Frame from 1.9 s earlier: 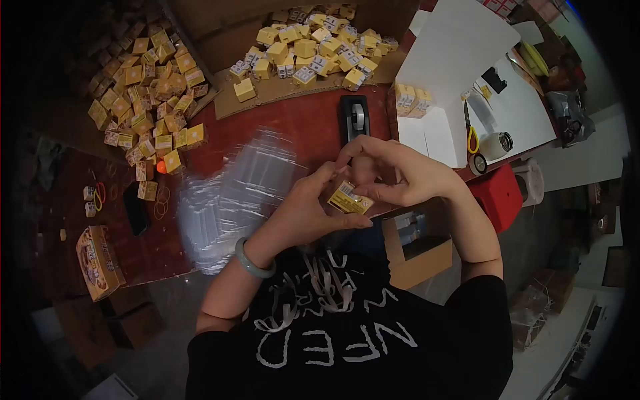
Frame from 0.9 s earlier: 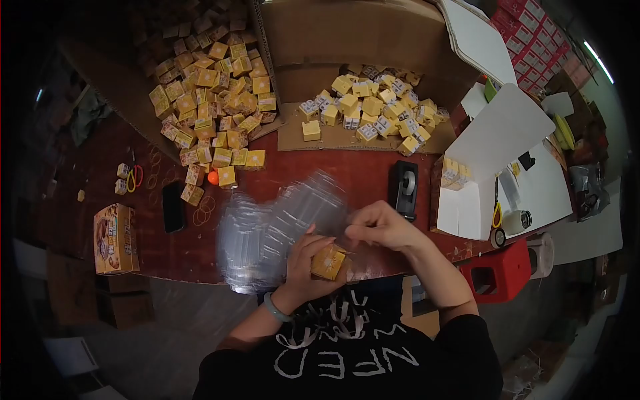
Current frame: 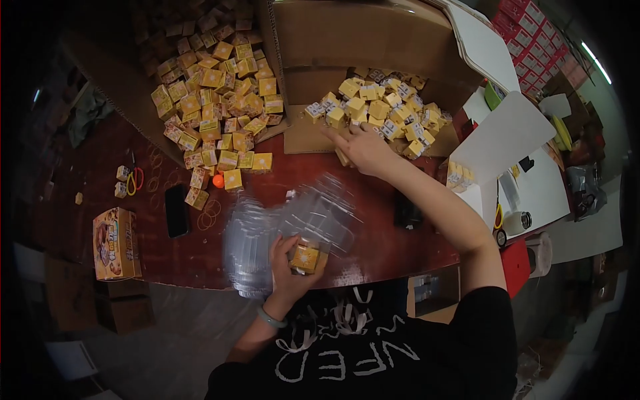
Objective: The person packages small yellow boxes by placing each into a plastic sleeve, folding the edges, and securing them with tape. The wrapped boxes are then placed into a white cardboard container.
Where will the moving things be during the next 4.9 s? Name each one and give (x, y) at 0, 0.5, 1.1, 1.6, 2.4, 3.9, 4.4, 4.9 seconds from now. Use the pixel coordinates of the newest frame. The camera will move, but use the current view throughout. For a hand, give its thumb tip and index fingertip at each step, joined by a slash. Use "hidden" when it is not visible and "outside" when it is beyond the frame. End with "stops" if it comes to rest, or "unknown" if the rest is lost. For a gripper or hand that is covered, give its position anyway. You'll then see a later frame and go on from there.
clear plastic sleeve: (309, 257) (318, 255) (339, 235) (358, 256) (351, 251) hidden (396, 245) (406, 265)
small yellow box: (305, 258) (315, 256) (336, 243) hidden hidden hidden hidden (404, 283)
yellow mini carton keychain: (343, 156) (368, 174) (348, 230) (360, 259) (352, 253) hidden (398, 242) (413, 258)
left hand: (321, 262)/(296, 237) (337, 263)/(309, 233) (362, 242)/(326, 215) (373, 259)/(353, 245) (376, 252)/(336, 221) (401, 246)/(402, 241) (409, 253)/(406, 234) (428, 276)/(422, 236)
right hand: (350, 158)/(330, 133) (363, 176)/(365, 152) (344, 243)/(343, 214) (362, 239)/(346, 230) (357, 258)/(350, 245) (418, 215)/(415, 213) (429, 235)/(429, 231) (427, 253)/(416, 226)

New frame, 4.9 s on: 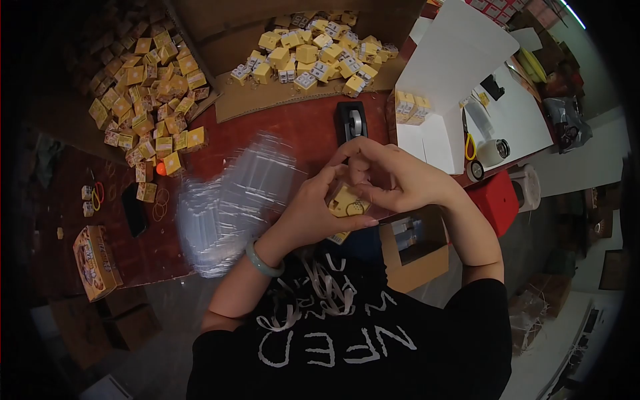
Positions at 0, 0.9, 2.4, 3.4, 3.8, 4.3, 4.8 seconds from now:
clear plastic sleeve: (345, 212) (451, 124) (429, 102) stops
small yellow box: (339, 235) (442, 128) hidden hidden hidden hidden hidden
yellow mini carton keychain: (348, 203) (456, 121) (431, 100) stops
clear plastic sleeve: hidden hidden (286, 199) (185, 225) (233, 212) (237, 222) (258, 229)
small yellow box: (195, 136) (195, 136) (195, 136) (213, 146) (298, 190) (304, 201) (313, 201)
left hand: (372, 222)/(357, 175) (323, 188)/(311, 158) (303, 218)/(297, 192) (208, 222)/(173, 208) (256, 211)/(213, 185) (258, 224)/(217, 199) (278, 236)/(242, 207)
right hand: (360, 194)/(336, 163) (449, 128)/(463, 110) (301, 187)/(291, 169) (212, 160)/(203, 140) (304, 205)/(310, 192) (317, 195)/(315, 169) (307, 210)/(310, 180)

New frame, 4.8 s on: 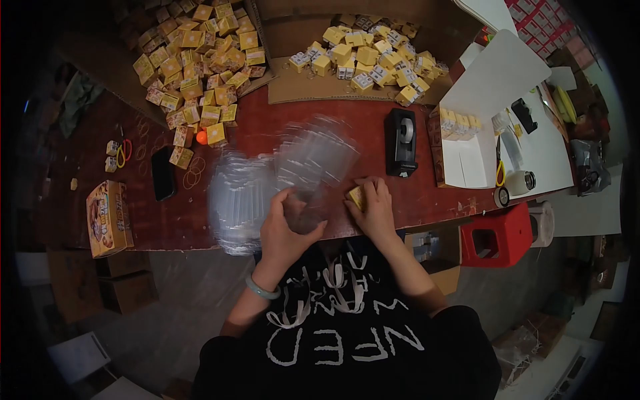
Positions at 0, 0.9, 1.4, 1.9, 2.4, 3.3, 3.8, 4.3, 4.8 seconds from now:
clear plastic sleeve: (303, 213) (329, 201) (336, 195) (348, 191) (349, 203) hidden hidden (410, 209) (405, 208)
small yellow box: (357, 197) (338, 183) (342, 182) (349, 185) (349, 200) hidden hidden (404, 204) (406, 208)
left hand: (321, 224)/(291, 189) (350, 212)/(314, 173) (353, 206)/(316, 157) (366, 206)/(340, 170) (372, 217)/(328, 169) (392, 206)/(392, 192) (390, 203)/(392, 189) (411, 232)/(401, 186) (411, 210)/(410, 182)
right hand: (349, 205)/(358, 175) (348, 201)/(339, 172) (354, 198)/(345, 178) (379, 156)/(368, 139) (348, 200)/(341, 178) (405, 160)/(411, 160) (402, 177)/(400, 180) (417, 201)/(407, 180) (408, 191)/(408, 165)

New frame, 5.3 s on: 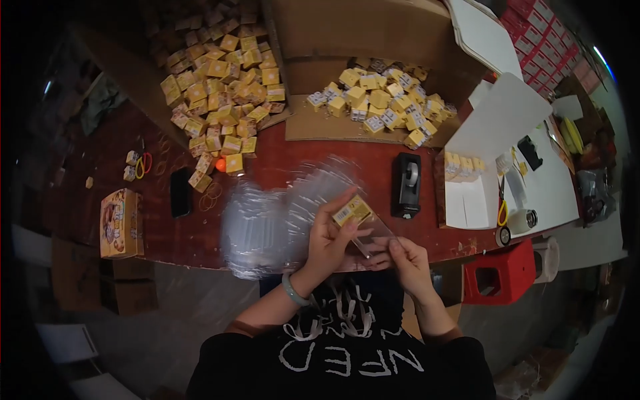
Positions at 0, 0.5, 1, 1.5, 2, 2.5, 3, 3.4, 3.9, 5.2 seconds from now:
clear plastic sleeve: (366, 230) (327, 262) (309, 238) (333, 231) (337, 240) (341, 232) (340, 238) (341, 238) (364, 245) (385, 240)
small yellow box: (352, 213) (324, 263) (306, 240) (328, 238) (331, 247) hidden hidden hidden hidden (377, 258)
yellow mini carton keychain: (374, 124) (374, 124) (370, 118) (353, 185) (345, 230) (339, 234) (339, 238) (340, 238) (364, 244) (388, 233)
left hand: (352, 223)/(348, 196) (347, 271)/(326, 240) (330, 248)/(305, 216) (352, 247)/(325, 211) (360, 253)/(323, 215) (362, 244)/(329, 221) (366, 247)/(322, 216) (370, 249)/(327, 203) (381, 255)/(369, 221) (397, 252)/(392, 219)
right hand: (392, 243)/(374, 239) (342, 237)/(349, 240) (369, 130)/(366, 125) (365, 202)/(344, 170) (365, 245)/(332, 219) (370, 212)/(366, 181) (341, 254)/(338, 228) (346, 246)/(341, 229) (369, 253)/(371, 245) (432, 227)/(431, 227)

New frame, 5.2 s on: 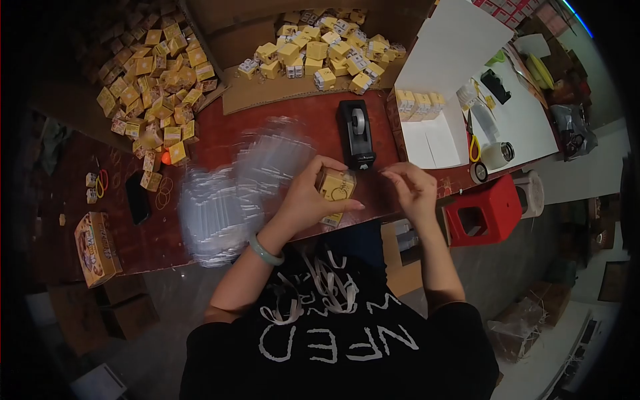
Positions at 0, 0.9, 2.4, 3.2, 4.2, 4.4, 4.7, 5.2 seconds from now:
clear plastic sleeve: (337, 195) (352, 207) (447, 144) (451, 133) (461, 126) stops
small yellow box: (332, 217) (344, 231) hidden hidden hidden hidden hidden hidden
yellow mini carton keychain: (338, 187) (356, 196) (452, 141) (456, 130) (465, 123) stops
left hand: (353, 206)/(340, 170) (371, 216)/(359, 169) (410, 184)/(414, 178) (404, 180)/(409, 174) (410, 164)/(411, 161) (411, 169)/(413, 164) (404, 186)/(410, 170) (234, 196)/(215, 178)
right hand: (390, 172)/(388, 171) (364, 196)/(345, 170) (449, 154)/(460, 133) (454, 136)/(463, 121) (423, 122)/(412, 104) (423, 130)/(414, 116) (421, 130)/(416, 118) (285, 156)/(281, 140)

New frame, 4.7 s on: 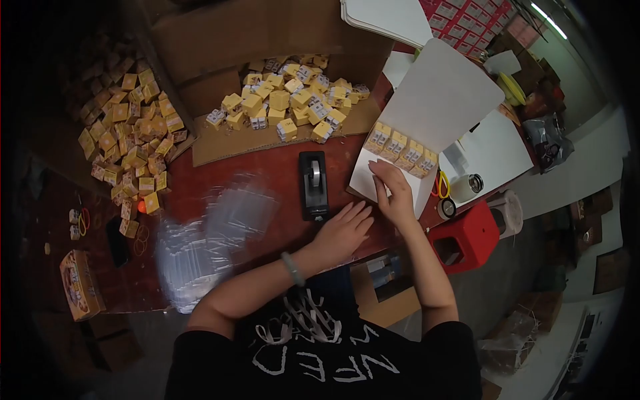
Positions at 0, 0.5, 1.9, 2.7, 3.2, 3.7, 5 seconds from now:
clear plastic sleeve: hidden hidden (208, 230) (217, 242) (172, 261) (159, 269) (220, 266)
small yellow box: (151, 202) (151, 202) (151, 202) (151, 202) (151, 202) (151, 202) (202, 254)
left hand: (364, 235)/(369, 220) (203, 251)/(185, 234) (215, 234)/(207, 221) (236, 248)/(212, 226) (172, 269)/(171, 244) (173, 277)/(152, 255) (237, 272)/(204, 250)
right hand: (378, 179)/(373, 168) (247, 212)/(243, 198) (223, 242)/(215, 218) (224, 252)/(220, 220) (261, 183)/(260, 172) (177, 196)/(177, 184) (224, 264)/(210, 238)

